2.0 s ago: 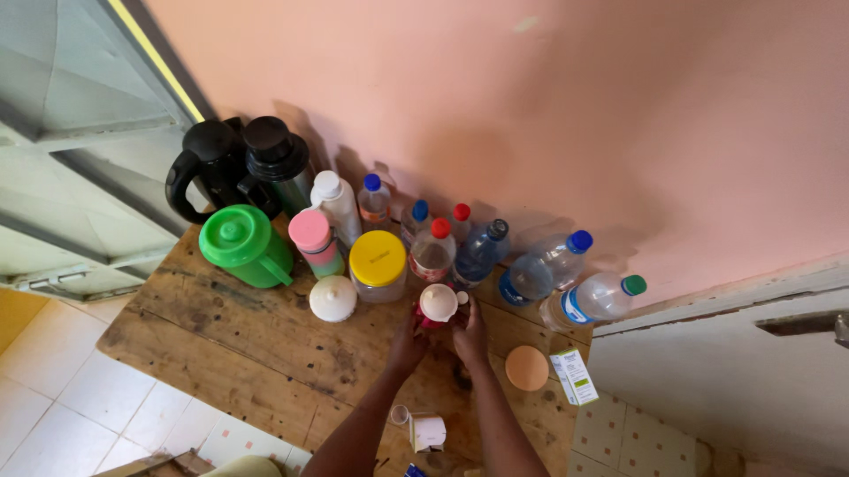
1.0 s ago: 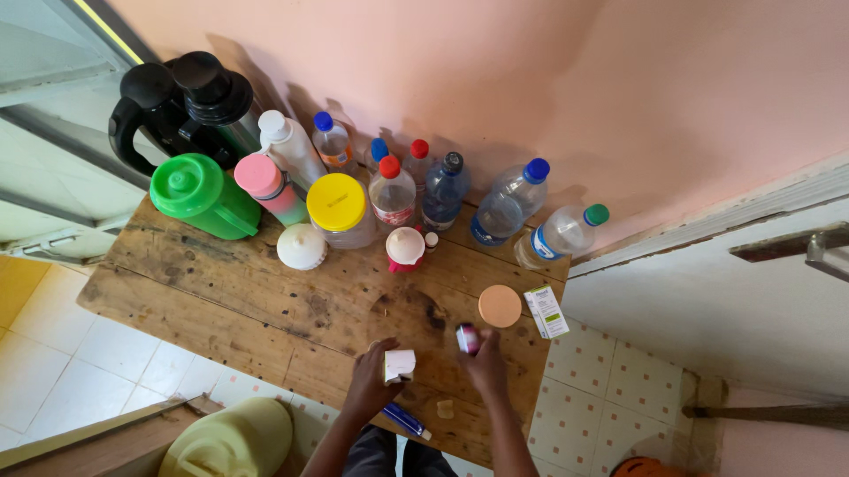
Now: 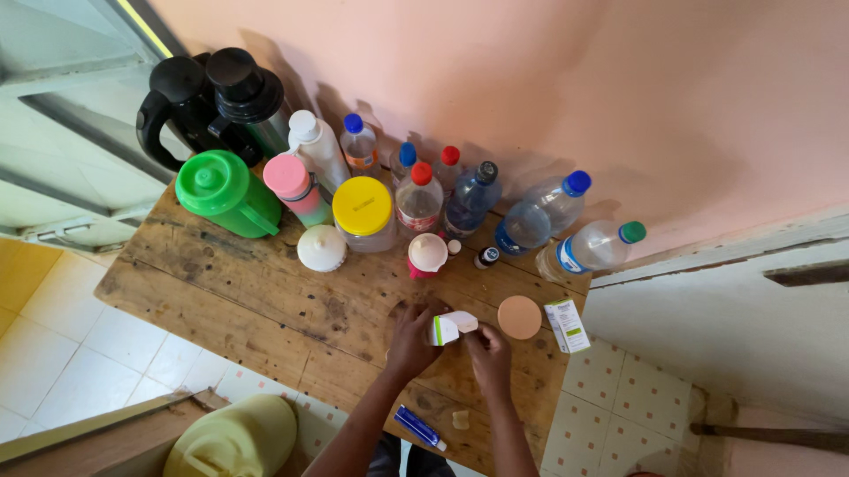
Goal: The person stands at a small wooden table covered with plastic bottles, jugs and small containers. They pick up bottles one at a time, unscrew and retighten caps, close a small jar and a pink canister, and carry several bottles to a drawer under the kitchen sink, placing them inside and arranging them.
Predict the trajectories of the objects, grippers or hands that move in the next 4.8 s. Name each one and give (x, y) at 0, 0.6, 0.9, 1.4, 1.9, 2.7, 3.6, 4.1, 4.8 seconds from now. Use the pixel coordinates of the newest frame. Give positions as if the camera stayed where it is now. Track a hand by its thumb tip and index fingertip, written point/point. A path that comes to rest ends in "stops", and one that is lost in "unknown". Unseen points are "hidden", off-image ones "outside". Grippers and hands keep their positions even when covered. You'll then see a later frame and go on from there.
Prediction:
white medicine box with green and orange stripes: (448, 329) (452, 332) (443, 338) (437, 336) (439, 335) (443, 333) (444, 328) (438, 322) (417, 322)
brown medicine bottle with white cap: hidden hidden hidden hidden hidden hidden hidden (458, 328) (477, 313)
left hand: (442, 340)/(442, 309) (437, 344)/(441, 311) (431, 347)/(435, 315) (434, 351)/(435, 318) (429, 348)/(433, 317) (434, 341)/(441, 318) (433, 337)/(436, 311) (439, 333)/(429, 300) (429, 338)/(410, 307)
right hand: (466, 329)/(464, 324) (457, 330)/(458, 317) (457, 327)/(449, 321) (440, 338)/(446, 321) (437, 343)/(449, 323) (438, 335)/(449, 323) (437, 332)/(441, 313) (453, 331)/(467, 306) (484, 290)/(472, 293)

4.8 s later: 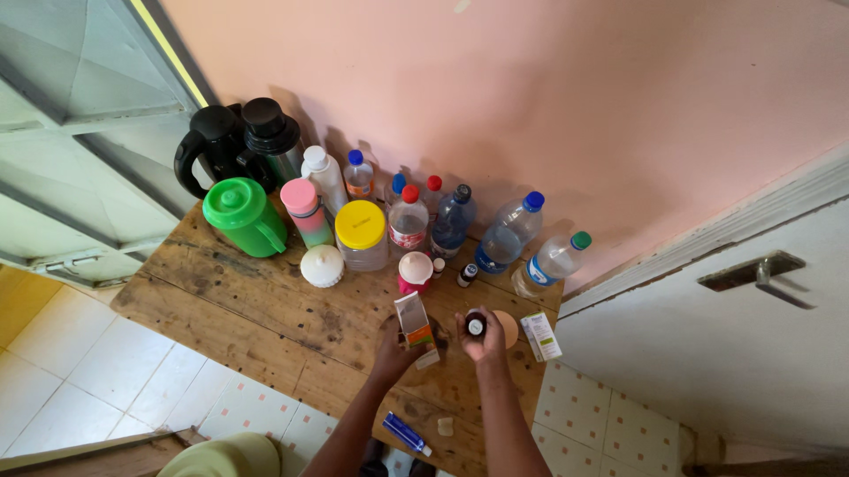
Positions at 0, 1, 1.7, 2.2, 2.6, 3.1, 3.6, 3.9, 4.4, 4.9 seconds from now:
white medicine box with green and orange stripes: (415, 326) (413, 337) (387, 305) (271, 313) (96, 412) outside outside outside (124, 460) (158, 433)
brown medicine bottle with white cap: (475, 325) (479, 290) (541, 314) hidden hidden hidden hidden hidden hidden hidden
left hand: (429, 348)/(411, 319) (427, 361)/(406, 321) (398, 330)/(377, 291) (274, 336)/(246, 308) (107, 430)/(68, 413) outside outside outside outside/(140, 467) (163, 443)/(151, 431)
right hand: (484, 306)/(472, 309) (493, 282)/(475, 278) (402, 291)/(399, 288) (258, 330)/(270, 299) (106, 418)/(107, 398) outside outside outside (107, 472)/(100, 434) (160, 452)/(144, 422)

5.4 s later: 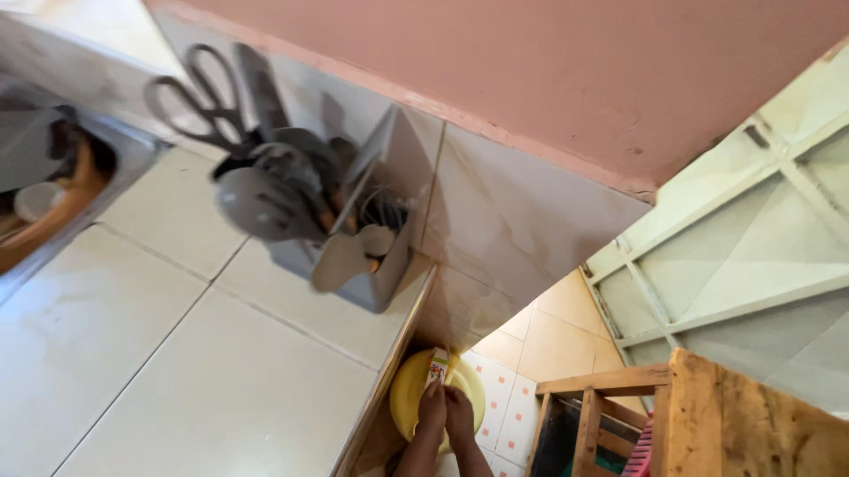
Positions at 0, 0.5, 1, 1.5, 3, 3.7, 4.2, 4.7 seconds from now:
left hand: (441, 379)/(443, 370) (333, 385)/(334, 359) outside outside outside outside outside outside
right hand: (442, 390)/(443, 377) (344, 376)/(340, 365) outside outside outside outside outside outside

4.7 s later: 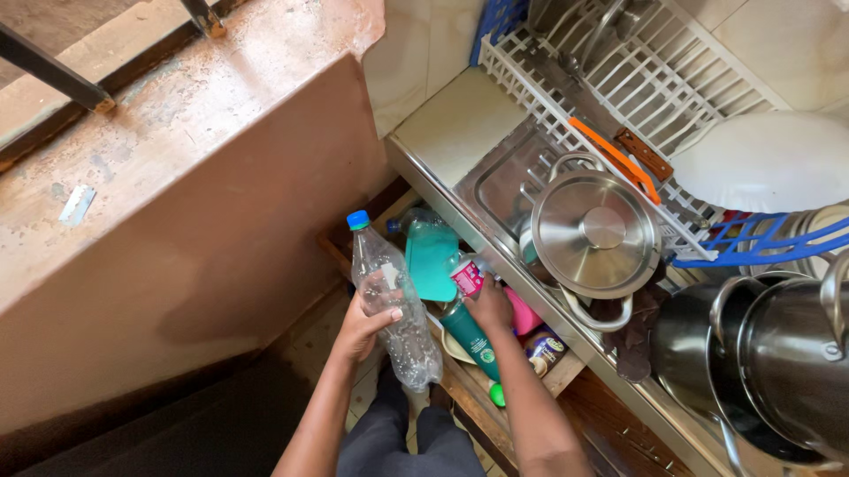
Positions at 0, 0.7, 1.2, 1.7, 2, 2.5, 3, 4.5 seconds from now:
large clear unlabelled bottle with light blue cap: (393, 305) (412, 333) (395, 359) outside outside outside hidden hidden
small clear bottle with pink label and dark blue cap: (470, 281) (430, 288) (430, 317) outside outside hidden hidden hidden
left hand: (397, 314)/(385, 274) (387, 340)/(422, 288) (360, 358)/(422, 314) outside outside outside unknown
right hand: (465, 302)/(486, 275) (444, 287)/(439, 266) (450, 327)/(440, 291) outside outside outside unknown

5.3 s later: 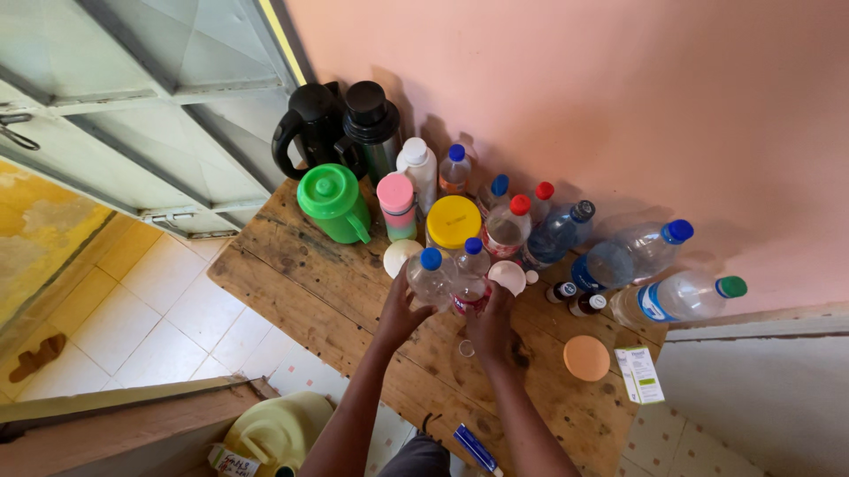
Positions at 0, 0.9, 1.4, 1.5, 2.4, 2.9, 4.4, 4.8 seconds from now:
small clear bottle with pink label and dark blue cap: (470, 277) (476, 288) (476, 295) (468, 305) stops
blue tube with white cap: (478, 449) (478, 449) (478, 449) (478, 449) (478, 449) (483, 396) (486, 325) (486, 325)
round peach lid: (586, 358) (586, 358) (586, 358) (586, 358) (586, 358) (586, 358) (544, 366) (542, 369)
left hand: (438, 309)/(411, 258) (440, 308)/(409, 259) (443, 322)/(400, 269) (441, 331)/(395, 280) (428, 430)/(428, 392) (491, 431)/(501, 410) (488, 409)/(494, 398) (500, 416)/(504, 406)
right hand: (470, 306)/(489, 278) (463, 310)/(499, 285) (464, 322)/(499, 294) (477, 329)/(500, 311) (480, 383)/(485, 358) (503, 418)/(502, 403) (527, 374)/(532, 351) (542, 384)/(543, 368)

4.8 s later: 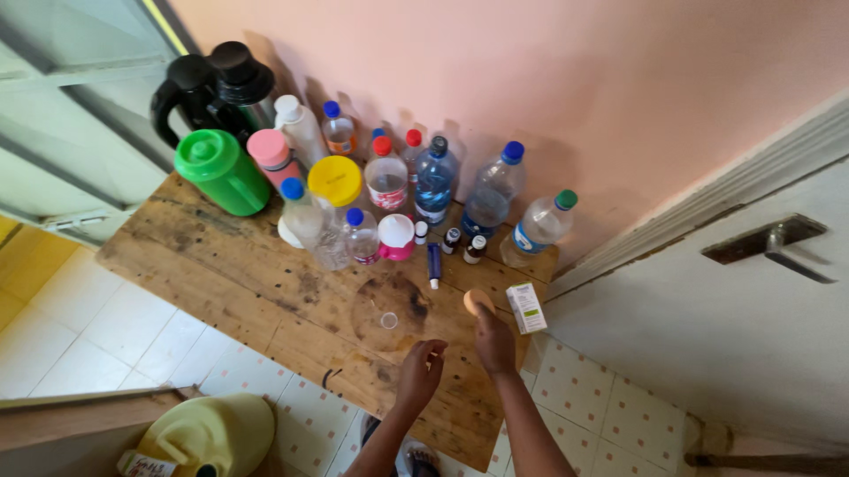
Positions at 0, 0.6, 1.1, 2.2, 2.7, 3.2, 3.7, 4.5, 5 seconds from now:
round peach lid: (478, 302) (574, 247) hidden (571, 303) stops
white medicine box with lime green end: (525, 307) (573, 290) (562, 298) (504, 406) outside outside outside outside outside
left hand: (440, 355)/(443, 344) (553, 319)/(559, 306) (525, 323)/(520, 306) (473, 395)/(466, 355) (436, 411)/(436, 390) (436, 429)/(435, 382) (447, 424)/(437, 377) (442, 438)/(438, 386) (447, 429)/(450, 370)
right hand: (482, 318)/(481, 302) (583, 249)/(582, 244) (579, 245)/(585, 239) (475, 390)/(494, 356) (456, 425)/(474, 382) (451, 459)/(475, 387) (455, 410)/(454, 387) (431, 455)/(442, 394) (451, 425)/(461, 386)

